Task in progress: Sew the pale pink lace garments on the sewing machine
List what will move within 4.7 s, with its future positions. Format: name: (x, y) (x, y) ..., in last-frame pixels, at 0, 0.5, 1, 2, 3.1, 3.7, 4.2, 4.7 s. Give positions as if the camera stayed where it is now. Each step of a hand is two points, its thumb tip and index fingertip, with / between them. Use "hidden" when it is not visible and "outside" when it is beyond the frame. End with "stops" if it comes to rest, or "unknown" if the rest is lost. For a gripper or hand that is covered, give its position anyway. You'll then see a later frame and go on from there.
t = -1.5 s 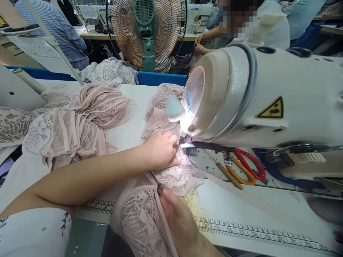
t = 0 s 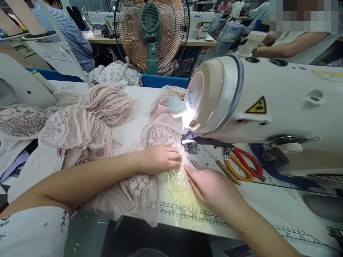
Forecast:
pale pink lace bra: (153, 153) (150, 150) (152, 146) (159, 163) (163, 160) (167, 150) (166, 142) (169, 131)
left hand: (172, 165)/(179, 166) (173, 151)/(178, 153) (173, 142)/(177, 143) (164, 154)/(174, 146) (169, 154)/(178, 144) (170, 137)/(172, 134) (166, 162)/(168, 144) (165, 146)/(169, 132)
right hand: (191, 177)/(185, 170) (185, 170)/(184, 154) (184, 169)/(184, 153) (182, 182)/(175, 170) (191, 170)/(184, 159) (192, 172)/(184, 165) (189, 171)/(181, 162) (189, 161)/(186, 174)

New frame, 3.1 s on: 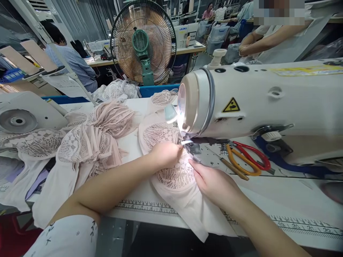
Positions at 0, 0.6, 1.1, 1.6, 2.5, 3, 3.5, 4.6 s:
pale pink lace bra: (169, 164) (171, 154) (171, 145) (173, 134) (176, 144) (179, 150) (175, 135) (167, 107)
left hand: (174, 158)/(181, 147) (172, 141)/(173, 138) (172, 166)/(171, 148) (168, 150)/(171, 137) (167, 133)/(172, 122) unknown
right hand: (197, 171)/(188, 161) (197, 172)/(189, 166) (194, 172)/(186, 164) (193, 161)/(193, 176) (207, 192)/(191, 175) (200, 184)/(189, 170) (192, 171)/(186, 158) (191, 171)/(187, 160)

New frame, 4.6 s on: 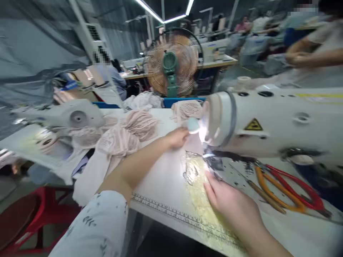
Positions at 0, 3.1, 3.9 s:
pale pink lace bra: hidden (186, 224) (194, 231)
left hand: (185, 139)/(190, 136) (171, 230)/(181, 236) (190, 223)/(188, 234)
right hand: (210, 184)/(207, 172) outside (207, 223)/(202, 231)

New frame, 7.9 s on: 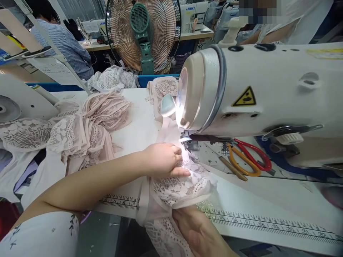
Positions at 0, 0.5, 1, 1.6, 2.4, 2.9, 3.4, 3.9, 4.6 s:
pale pink lace bra: (171, 196) (165, 186) (161, 180) (157, 177) (153, 175) (153, 164) (151, 157) (150, 154) (160, 164)
left hand: (189, 176)/(176, 165) (188, 175)/(178, 155) (184, 169)/(171, 154) (167, 165)/(170, 167) (174, 171)/(182, 170) (174, 156)/(182, 157) (172, 144)/(178, 146) (170, 174)/(168, 173) (168, 155)/(170, 153)
right hand: (192, 230)/(161, 190) (177, 208)/(158, 175) (167, 192)/(156, 165) (196, 185)/(188, 171) (194, 183)/(189, 174) (189, 171)/(187, 156) (187, 170)/(187, 154) (198, 182)/(192, 178) (182, 176)/(176, 171)

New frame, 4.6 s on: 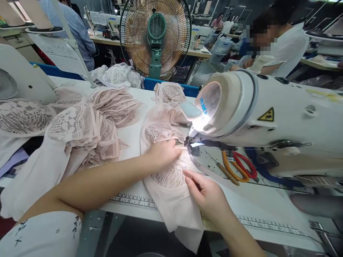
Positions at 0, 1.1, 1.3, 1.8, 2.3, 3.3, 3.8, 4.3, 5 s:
pale pink lace bra: (166, 164) (170, 164) (170, 161) (168, 152) (169, 145) (175, 137) (175, 141) (178, 144) (176, 136)
left hand: (174, 157)/(175, 155) (177, 157)/(179, 155) (176, 155)/(178, 152) (176, 141)/(176, 139) (169, 167)/(169, 143) (166, 136)/(169, 126) unknown
right hand: (189, 177)/(181, 172) (196, 171)/(188, 163) (196, 169)/(188, 161) (196, 173)/(188, 161) (194, 165)/(188, 165) (208, 193)/(188, 168) (211, 200)/(189, 176) (194, 182)/(186, 168) (194, 176)/(187, 164)

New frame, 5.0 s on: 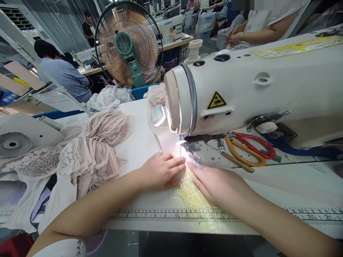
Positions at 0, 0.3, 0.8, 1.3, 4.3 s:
pale pink lace bra: (168, 139) (166, 133) (163, 126) (163, 107) (154, 116)
left hand: (181, 185)/(184, 167) (177, 171)/(182, 159) (174, 158)/(178, 148) (164, 131)/(167, 127) outside/(185, 249)
right hand: (196, 176)/(189, 164) (193, 169)/(186, 156) (193, 171)/(187, 155) (194, 175)/(189, 167) unknown

